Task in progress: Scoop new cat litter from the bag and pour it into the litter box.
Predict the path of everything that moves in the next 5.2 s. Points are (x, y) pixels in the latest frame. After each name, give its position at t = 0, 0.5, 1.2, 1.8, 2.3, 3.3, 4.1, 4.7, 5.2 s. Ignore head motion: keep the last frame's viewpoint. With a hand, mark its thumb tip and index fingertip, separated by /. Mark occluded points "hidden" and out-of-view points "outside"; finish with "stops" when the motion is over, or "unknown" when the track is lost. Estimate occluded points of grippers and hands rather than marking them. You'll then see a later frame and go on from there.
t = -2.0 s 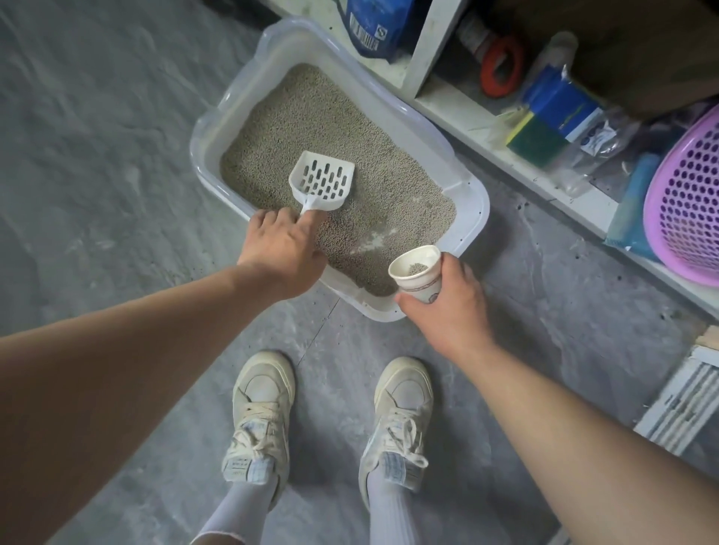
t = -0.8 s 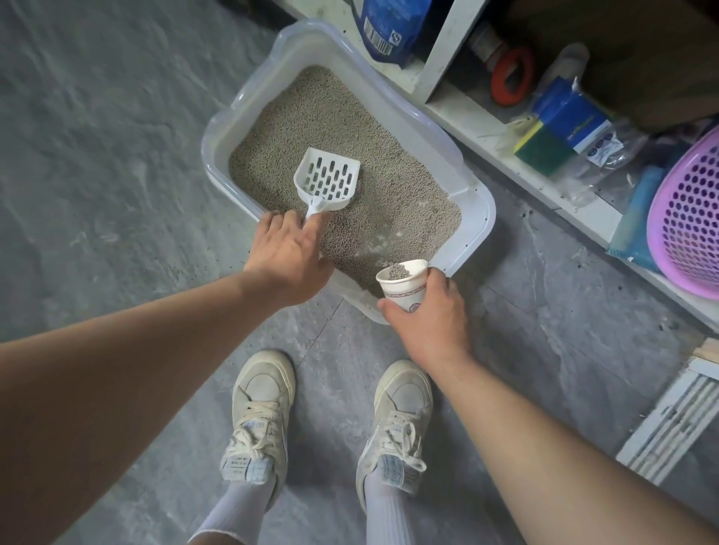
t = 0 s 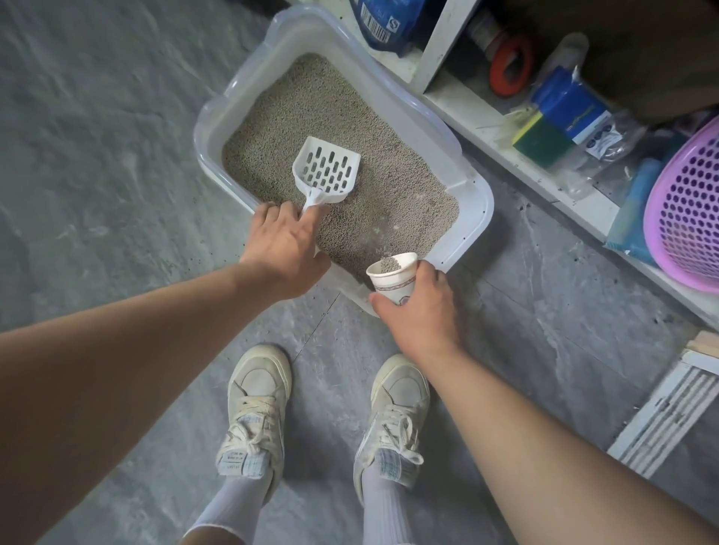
white paper cup: (394, 278) (411, 270) (414, 256) (436, 225) (448, 226) (426, 263) (399, 307) (455, 244) (408, 203)
white slotted litter scoop: (325, 175) (325, 175) (325, 174) (326, 173) (326, 174) (305, 160) (305, 162) (301, 153) (276, 128)
left hand: (329, 250)/(322, 199) (330, 248)/(323, 199) (329, 249)/(323, 198) (329, 247)/(324, 200) (330, 247)/(324, 201) (324, 250)/(307, 197) (323, 252)/(308, 198) (322, 251)/(304, 194) (320, 244)/(286, 180)
right hand: (370, 293)/(409, 274) (385, 283)/(425, 267) (388, 274)/(426, 256) (411, 244)/(452, 224) (422, 244)/(463, 223) (410, 284)/(445, 258) (392, 328)/(414, 294) (433, 265)/(471, 239) (382, 230)/(423, 199)

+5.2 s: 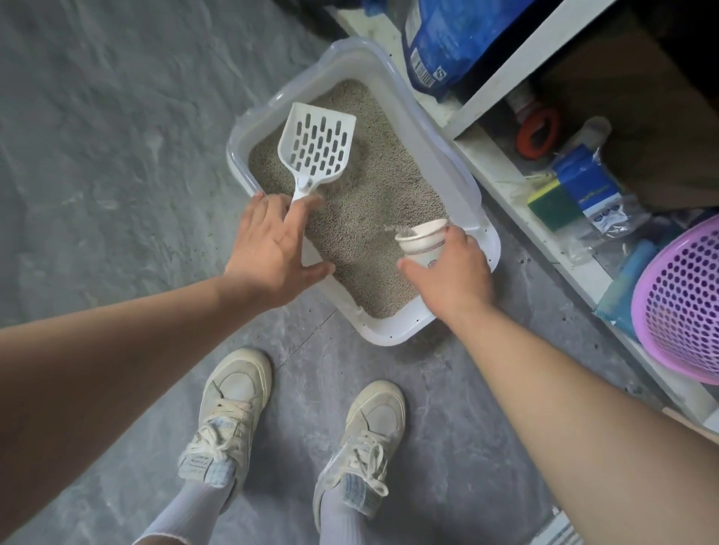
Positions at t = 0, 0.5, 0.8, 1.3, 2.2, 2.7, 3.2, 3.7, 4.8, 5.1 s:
white paper cup: (424, 242) (400, 220) (419, 215) (424, 273) (451, 293) (442, 311) (438, 325) (338, 366) hidden outside
white slotted litter scoop: (316, 149) (319, 152) (321, 153) (320, 156) (319, 159) (348, 173) (337, 195) (324, 215) stops
left hand: (332, 265)/(312, 197) (335, 269)/(311, 197) (334, 270)/(313, 198) (333, 269)/(314, 200) (331, 268)/(320, 199) (349, 273)/(347, 211) (356, 271)/(344, 219) (251, 267)/(216, 210) outside outside
right hand: (395, 263)/(437, 240) (379, 244)/(425, 223) (401, 237)/(447, 221) (408, 292)/(448, 271) (427, 303)/(468, 285) (412, 320)/(451, 301) (403, 332)/(443, 315) (339, 358)/(404, 300) outside outside

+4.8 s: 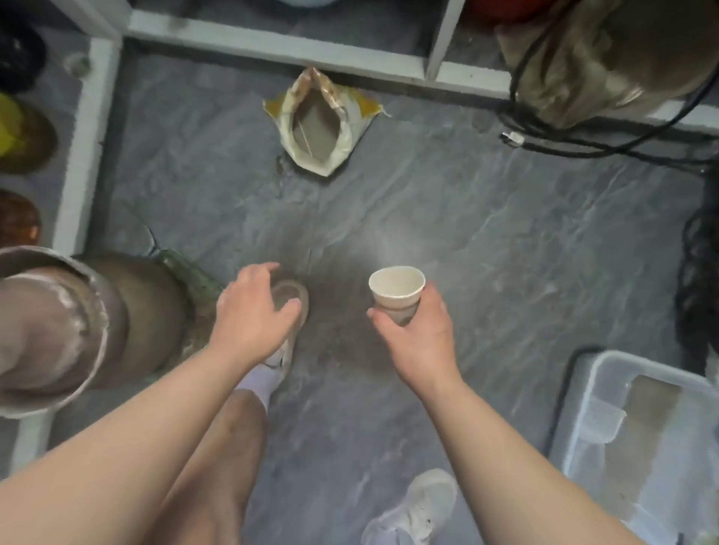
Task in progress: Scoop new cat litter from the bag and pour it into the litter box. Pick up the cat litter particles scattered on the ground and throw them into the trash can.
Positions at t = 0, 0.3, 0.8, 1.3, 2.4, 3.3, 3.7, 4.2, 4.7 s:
white paper cup: (397, 292) (298, 158) (284, 91) (282, 94) (332, 155) hidden hidden hidden hidden
left hand: (293, 300)/(273, 267) (271, 207)/(251, 187) (287, 135)/(289, 126) (284, 137)/(290, 145) (377, 333)/(381, 309) (501, 444)/(499, 417) (526, 412)/(518, 404) (504, 380)/(508, 385) (518, 394)/(520, 398)
right hand: (371, 312)/(400, 290) (308, 207)/(335, 193) (299, 129)/(326, 138) (299, 115)/(320, 122) (408, 344)/(415, 338) (515, 519)/(521, 507) (517, 465)/(525, 455) (515, 425)/(534, 411) (506, 447)/(523, 429)

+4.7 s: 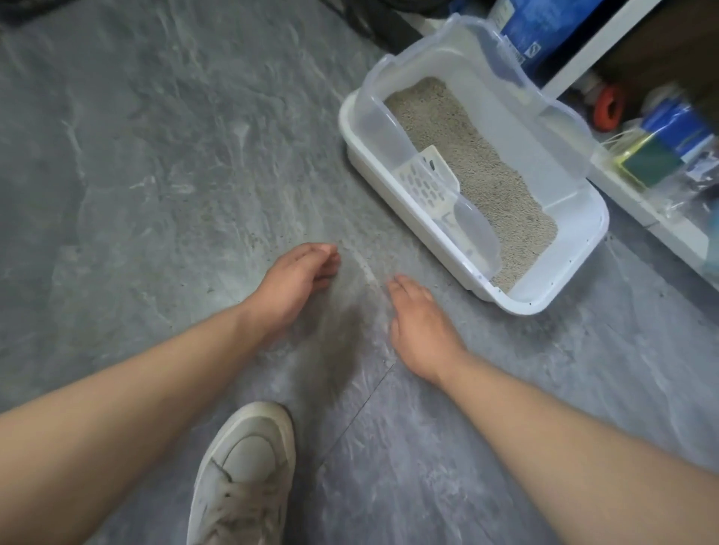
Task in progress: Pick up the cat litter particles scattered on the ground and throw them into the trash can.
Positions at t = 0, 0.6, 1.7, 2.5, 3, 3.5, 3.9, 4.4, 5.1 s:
left hand: (327, 250)/(339, 251) (342, 256)/(350, 258) (338, 291)/(341, 261) (310, 258)/(335, 271) (310, 254)/(336, 271) (305, 253)/(335, 275) (302, 250)/(333, 274) (304, 252)/(336, 276) (313, 250)/(355, 276)
right hand: (403, 314)/(393, 275) (431, 317)/(426, 287) (424, 329)/(422, 291) (426, 327)/(422, 302) (405, 336)/(411, 309) (409, 324)/(411, 304) (446, 333)/(446, 318) (406, 312)/(413, 300) (346, 302)/(348, 305)

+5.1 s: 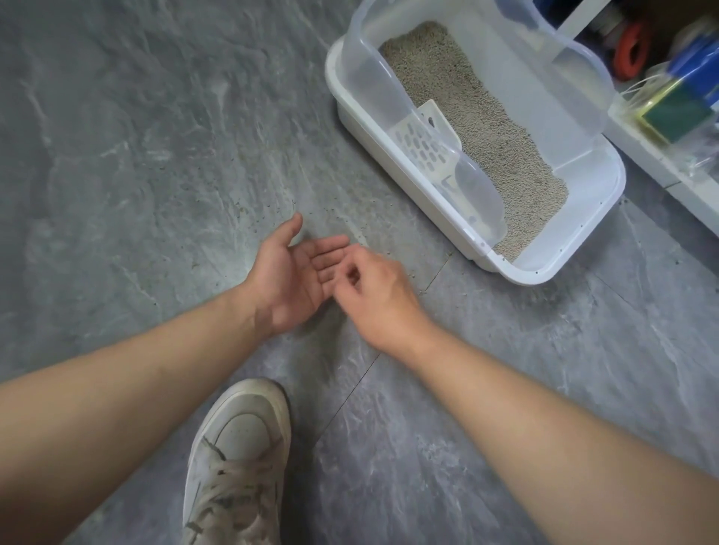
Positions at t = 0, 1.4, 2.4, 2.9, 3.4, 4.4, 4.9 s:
left hand: (302, 218)/(348, 247) (279, 223)/(329, 248) (265, 227)/(312, 244) (268, 226)/(316, 244) (269, 225)/(317, 243) (279, 228)/(325, 243) (265, 231)/(308, 245)
right hand: (338, 274)/(340, 277) (372, 273)/(370, 270) (373, 269)/(388, 240) (371, 265)/(375, 270) (377, 274)/(371, 273) (301, 268)/(299, 266) (370, 274)/(377, 272)

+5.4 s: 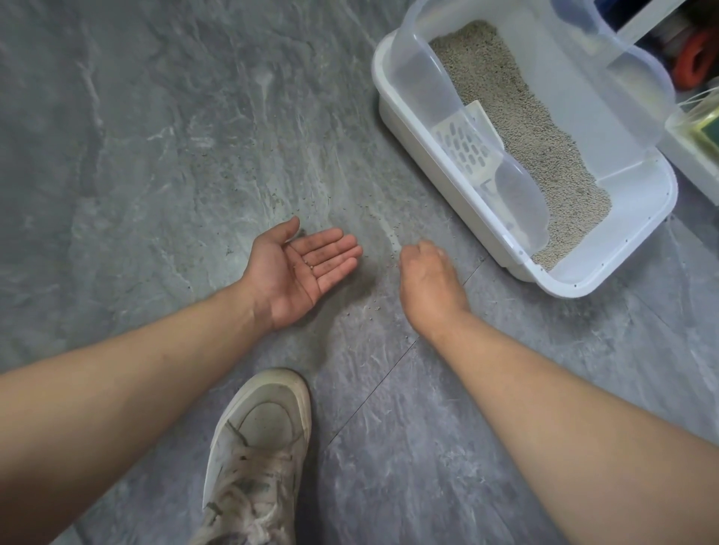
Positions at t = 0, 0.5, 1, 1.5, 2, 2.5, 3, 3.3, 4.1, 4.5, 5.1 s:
small bunch of cat litter granules: (312, 270) (313, 269) (314, 269) (311, 268) (312, 266) (317, 267) (320, 263) (316, 267) (312, 268) (331, 264) (317, 264)
left hand: (303, 223)/(344, 241) (318, 221)/(362, 236) (307, 227)/(344, 240) (302, 226)/(341, 239) (303, 225)/(342, 239) (308, 226)/(347, 238) (311, 225)/(350, 235) (308, 227)/(344, 237) (305, 225)/(342, 236) (324, 220)/(370, 235) (305, 218)/(354, 235)
right hand: (424, 271)/(408, 258) (316, 275)/(322, 265) (423, 288)/(418, 285) (423, 284)/(412, 281) (409, 272)/(409, 275) (417, 270)/(412, 265) (390, 261)/(394, 260) (417, 290)/(422, 280) (410, 269)/(405, 267) (328, 266)/(333, 267) (422, 289)/(421, 296)

